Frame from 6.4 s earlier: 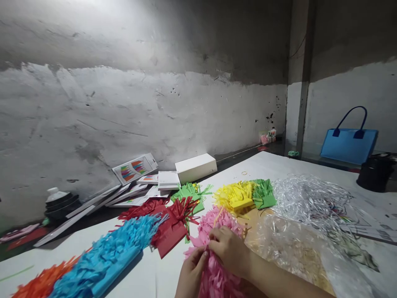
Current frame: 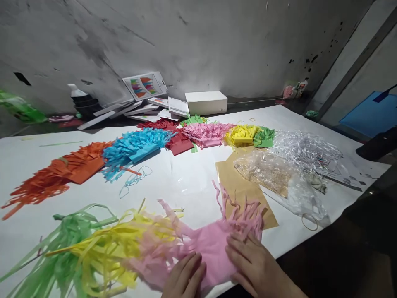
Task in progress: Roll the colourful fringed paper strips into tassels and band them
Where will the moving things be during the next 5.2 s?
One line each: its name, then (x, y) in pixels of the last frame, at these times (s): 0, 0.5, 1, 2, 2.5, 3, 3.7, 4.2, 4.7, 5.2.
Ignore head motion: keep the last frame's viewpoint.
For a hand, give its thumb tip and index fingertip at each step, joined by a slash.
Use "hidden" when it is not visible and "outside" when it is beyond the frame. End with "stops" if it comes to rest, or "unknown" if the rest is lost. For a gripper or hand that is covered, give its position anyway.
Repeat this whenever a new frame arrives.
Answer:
pink fringed paper sheet: (211, 248) (207, 249) (210, 241) (207, 238) (209, 234) (211, 234) (212, 232) (212, 241) (209, 239) (214, 243)
right hand: (235, 264)/(224, 254) (230, 262)/(225, 269) (225, 240)/(224, 246) (222, 240)/(216, 239) (223, 243)/(215, 245) (224, 228)/(224, 232) (216, 236)/(217, 243) (227, 237)/(225, 242) (217, 240)/(220, 248) (222, 241)/(223, 247)

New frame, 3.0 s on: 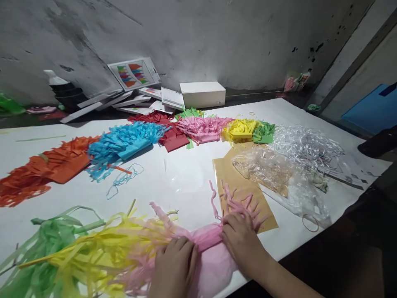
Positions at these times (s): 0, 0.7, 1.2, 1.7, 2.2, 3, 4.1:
pink fringed paper sheet: (208, 237) (208, 236) (208, 245) (205, 244) (210, 248) (209, 244) (308, 200)
left hand: (193, 248)/(196, 256) (195, 244)/(200, 238) (193, 255)/(199, 257) (194, 245)/(199, 250) (199, 252)/(203, 259) (202, 244)/(206, 252) unknown
right hand: (221, 231)/(222, 235) (213, 241)/(214, 248) (224, 240)/(222, 246) (214, 244)/(217, 253) (219, 246)/(220, 252) (217, 249)/(215, 251) (327, 196)/(325, 190)

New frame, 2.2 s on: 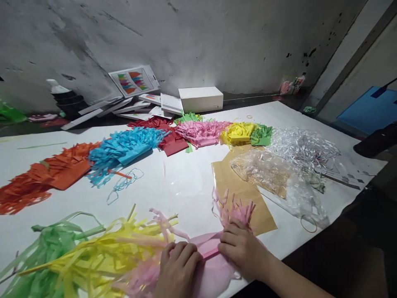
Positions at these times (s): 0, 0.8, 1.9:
pink fringed paper sheet: (210, 251) (209, 247) (304, 200)
left hand: (199, 255)/(203, 262) (201, 247)/(205, 256) unknown
right hand: (219, 249)/(220, 255) (217, 252)/(215, 254) (322, 196)/(320, 190)

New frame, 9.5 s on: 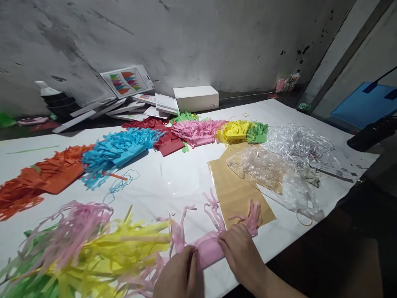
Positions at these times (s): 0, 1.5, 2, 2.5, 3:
right hand: (223, 239)/(221, 248) (218, 238)/(220, 246) (213, 250)/(215, 260) (223, 243)/(223, 251) (215, 249)/(214, 256)

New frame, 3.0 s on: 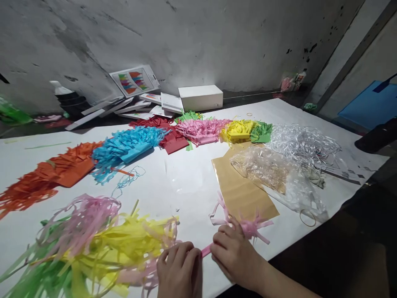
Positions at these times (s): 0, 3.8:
left hand: (194, 255)/(201, 254) (283, 172)/(276, 178)

